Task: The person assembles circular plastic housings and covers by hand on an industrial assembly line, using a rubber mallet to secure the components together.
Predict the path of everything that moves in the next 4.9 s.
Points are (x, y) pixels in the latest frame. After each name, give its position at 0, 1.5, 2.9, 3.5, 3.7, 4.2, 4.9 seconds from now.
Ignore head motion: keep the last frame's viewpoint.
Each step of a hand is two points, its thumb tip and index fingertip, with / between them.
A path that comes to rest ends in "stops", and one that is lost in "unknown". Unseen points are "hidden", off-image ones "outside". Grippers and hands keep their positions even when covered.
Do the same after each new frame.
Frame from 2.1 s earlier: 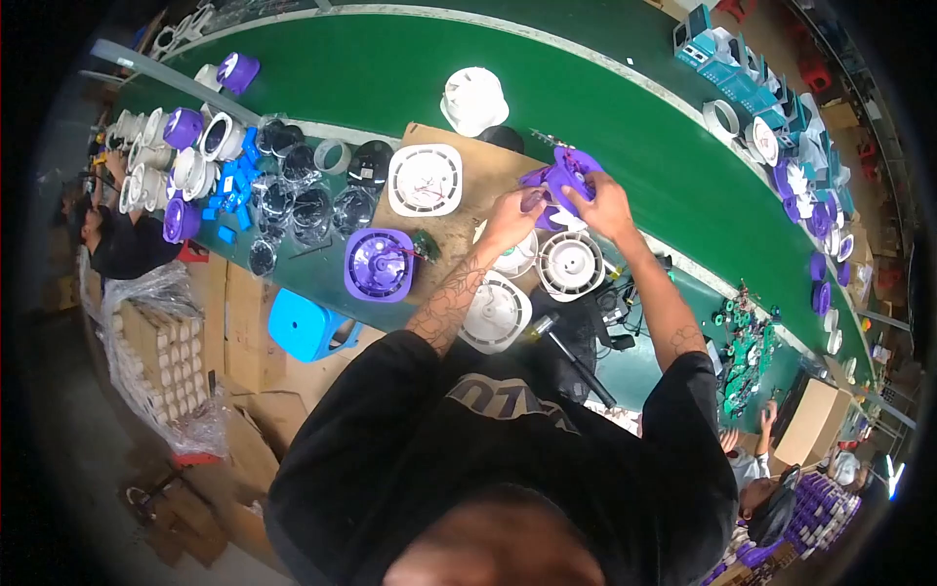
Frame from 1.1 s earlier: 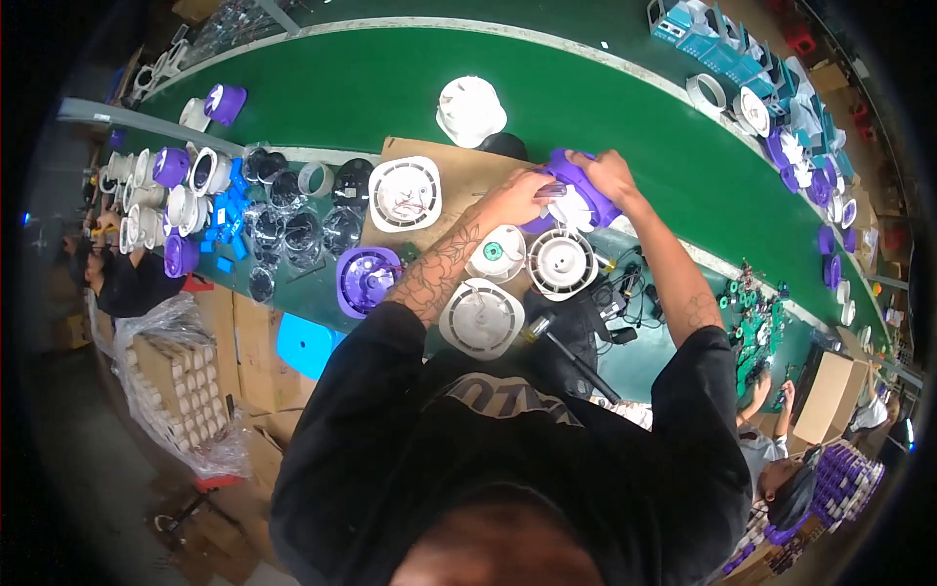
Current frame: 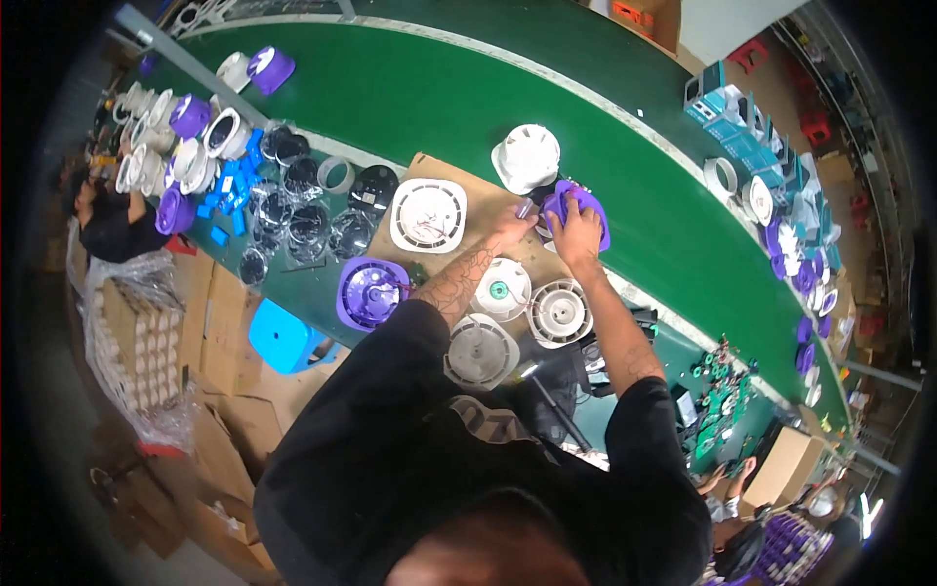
purple fan housing: (577, 217) (592, 235) (291, 283) stops
screwdriver: (523, 211) (542, 225) (332, 342) (420, 325) (407, 318) (473, 266) (570, 194)
white fan housing: (526, 158) (526, 158) (526, 158) (526, 158) (526, 158) (526, 158) (633, 198)
left hand: (536, 219)/(533, 220) (562, 218)/(566, 230) (309, 312)/(313, 315) (432, 334)/(422, 302) (422, 324)/(403, 294) (488, 273)/(484, 265) (591, 177)/(591, 186)
right hand: (551, 214)/(571, 195) (606, 231)/(621, 210) (307, 317)/(275, 296) (432, 352)/(446, 326) (450, 362)/(465, 344) (659, 245)/(648, 249) (634, 187)/(627, 188)

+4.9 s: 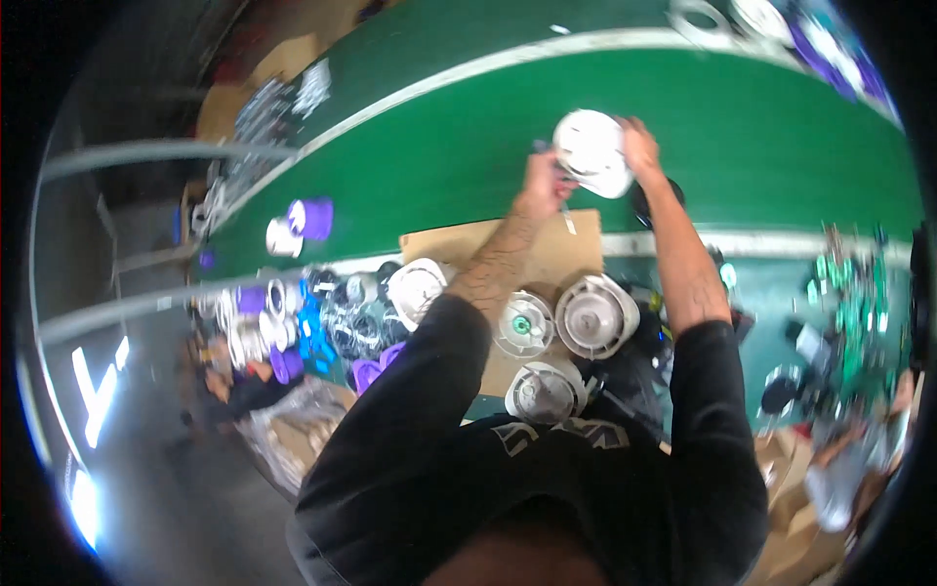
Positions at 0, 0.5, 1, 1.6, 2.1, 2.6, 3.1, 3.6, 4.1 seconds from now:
screwdriver: (553, 179) (537, 196) (523, 296) (449, 357) (455, 255) (457, 257) (465, 246) (485, 263) (497, 265)
rubber mallet: (625, 415) (625, 415) (625, 415) (630, 406) (633, 399) (648, 434) (635, 424) (546, 360) (510, 309)
white fan housing: (593, 151) (594, 171) (502, 236) (494, 269) stops
left hand: (559, 148)/(572, 152) (549, 167)/(565, 172) (517, 302)/(518, 281) (459, 352)/(463, 356) (458, 241)/(460, 246) (464, 248)/(466, 255) (468, 239)/(470, 252) (496, 253)/(501, 259) (507, 261)/(508, 270)
right hand: (618, 118)/(620, 119) (634, 129)/(617, 130) (499, 245)/(500, 177) (526, 328)/(519, 298) (638, 417)/(658, 400) (642, 473)/(650, 473) (625, 478)/(633, 476) (547, 422)/(563, 414) (533, 371)/(536, 354)

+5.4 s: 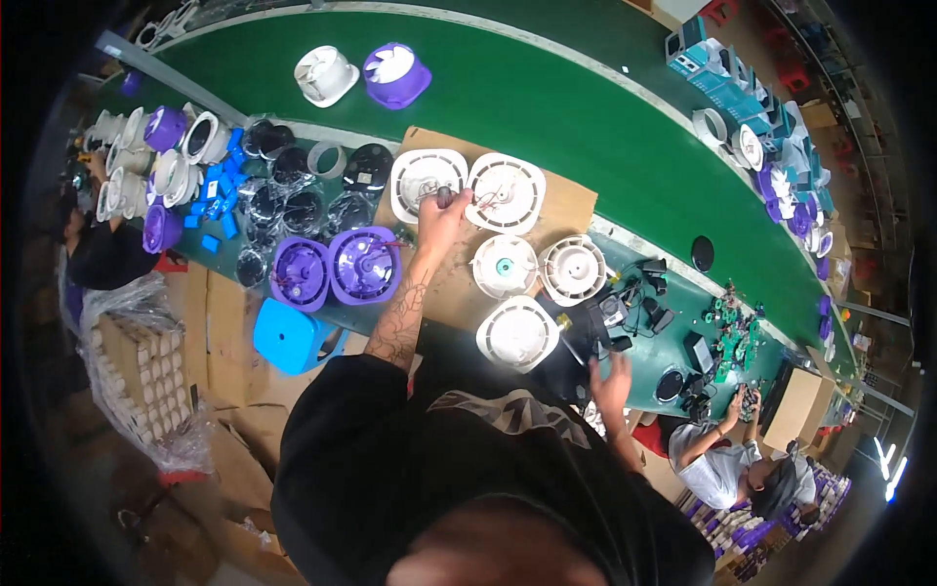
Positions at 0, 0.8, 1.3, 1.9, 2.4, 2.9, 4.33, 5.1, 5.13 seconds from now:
screwdriver: (445, 198) (473, 209) (517, 184) (544, 203) (522, 210) (539, 205) hidden (524, 205) (525, 207)
white fan housing: (504, 193) (521, 181) (584, 177) (597, 193) (595, 196) (591, 200) (578, 200) (585, 194) (585, 193)
white round motor base: hidden hidden (544, 200) (541, 202) (536, 199) (536, 208) (511, 215) (531, 210) (531, 210)
left hand: (468, 194)/(465, 213) (486, 210)/(489, 209) (519, 187)/(513, 190) (547, 210)/(546, 195) (533, 215)/(543, 209) (533, 214)/(546, 204) (516, 219)/(539, 208) (525, 219)/(533, 213) (526, 220)/(533, 213)
right hand: (596, 359)/(608, 351) (509, 208)/(521, 176) (584, 171)/(593, 169) (607, 187)/(603, 187) (604, 189)/(598, 191) (600, 192)/(593, 193) (583, 196)/(579, 194) (587, 189)/(586, 189) (586, 189)/(586, 189)

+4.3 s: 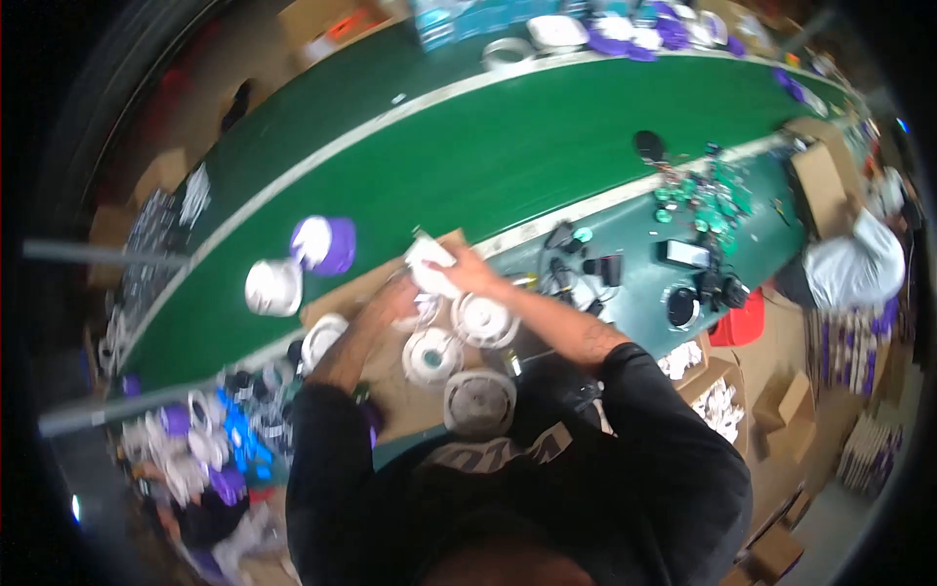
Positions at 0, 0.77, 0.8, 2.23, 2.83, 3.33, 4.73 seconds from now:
screwdriver: hidden (410, 298) (412, 299) (388, 305) (394, 338) (412, 349) (420, 393)
white fan housing: (432, 265) (427, 259) (427, 259) (408, 274) (401, 297) stops
white fan housing: (485, 316) (485, 316) (485, 316) (485, 316) (485, 316) (487, 311) (428, 351)
left hand: (422, 307)/(432, 281) (419, 307)/(423, 296) (420, 308)/(423, 297) (398, 299)/(402, 294) (402, 335)/(409, 339) (421, 352)/(412, 338) (401, 364)/(413, 354)
right hand: (427, 263)/(436, 253) (421, 257)/(432, 248) (420, 258)/(432, 248) (408, 301)/(409, 277) (413, 254)/(427, 236) (474, 290)/(490, 270) (429, 327)/(443, 311)

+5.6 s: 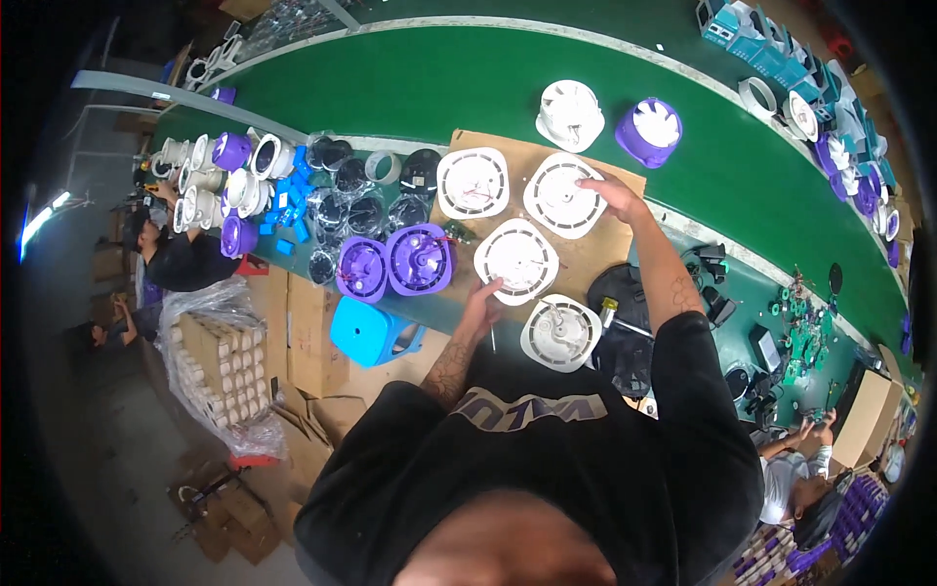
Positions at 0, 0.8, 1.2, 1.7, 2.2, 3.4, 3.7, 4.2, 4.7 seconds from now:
screwdriver: (490, 325) (477, 354) (549, 280) (631, 188) (574, 170) (573, 146) (558, 159) (535, 163) (587, 154)
white fan housing: (565, 195) (500, 228) stops
white fan housing: (515, 261) (484, 298) (493, 299) stops
purple fan housing: (649, 132) (649, 132) (649, 132) (645, 154) (620, 222) (581, 260) stops
white fan housing with circuit board: (570, 114) (570, 114) (570, 114) (570, 114) (570, 114) (634, 167) (591, 191) (601, 189) (603, 190)
left hand: (500, 279)/(499, 275) (477, 311)/(478, 308) (507, 280)/(509, 271) (650, 164)/(648, 161) (582, 191)/(589, 179) (587, 151)/(594, 144) (557, 176)/(566, 171) (550, 168)/(556, 161) (597, 160)/(596, 150)
right hand: (577, 181)/(581, 170) (518, 231)/(528, 223) (720, 159)/(707, 169) (701, 150)/(696, 150) (648, 246)/(659, 191) (662, 178)/(668, 153) (613, 227)/(599, 199) (586, 202)/(598, 154) (657, 329)/(671, 318)

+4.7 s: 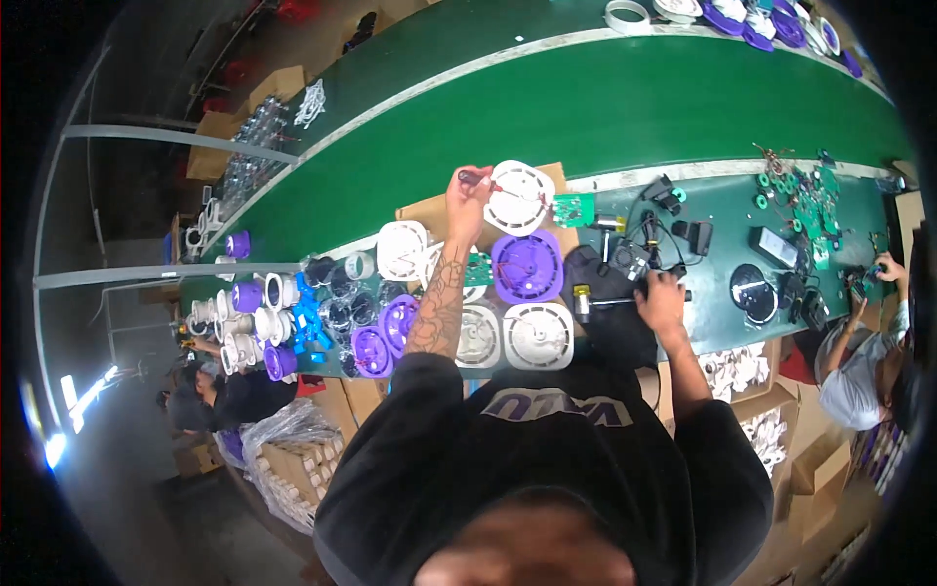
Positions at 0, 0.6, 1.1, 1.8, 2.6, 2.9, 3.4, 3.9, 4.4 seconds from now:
screwdriver: (476, 180) (498, 180) (507, 187) (516, 183) (506, 188) (439, 211) (436, 275) (455, 260) (490, 178)
rubber mallet: (615, 300) (620, 318) (564, 129) (529, 201) (573, 200) (635, 307) (615, 295) stops
white fan housing with circuit board: (517, 198) (517, 198) (517, 198) (517, 198) (517, 198) (517, 198) (521, 200) (519, 183) (531, 147)
left hand: (486, 180)/(482, 172) (510, 185)/(508, 178) (516, 191)/(509, 183) (522, 192)/(514, 182) (516, 190)/(510, 185) (446, 210)/(452, 207) (445, 275)/(449, 270) (474, 257)/(472, 249) (506, 162)/(506, 168)
right hand: (642, 291)/(652, 275) (642, 341)/(649, 337) (609, 234)/(629, 225) (583, 240)/(586, 229) (604, 257)/(613, 253) (662, 329)/(677, 322) (554, 218)/(537, 209) (544, 203)/(529, 185) (555, 176)/(560, 147)

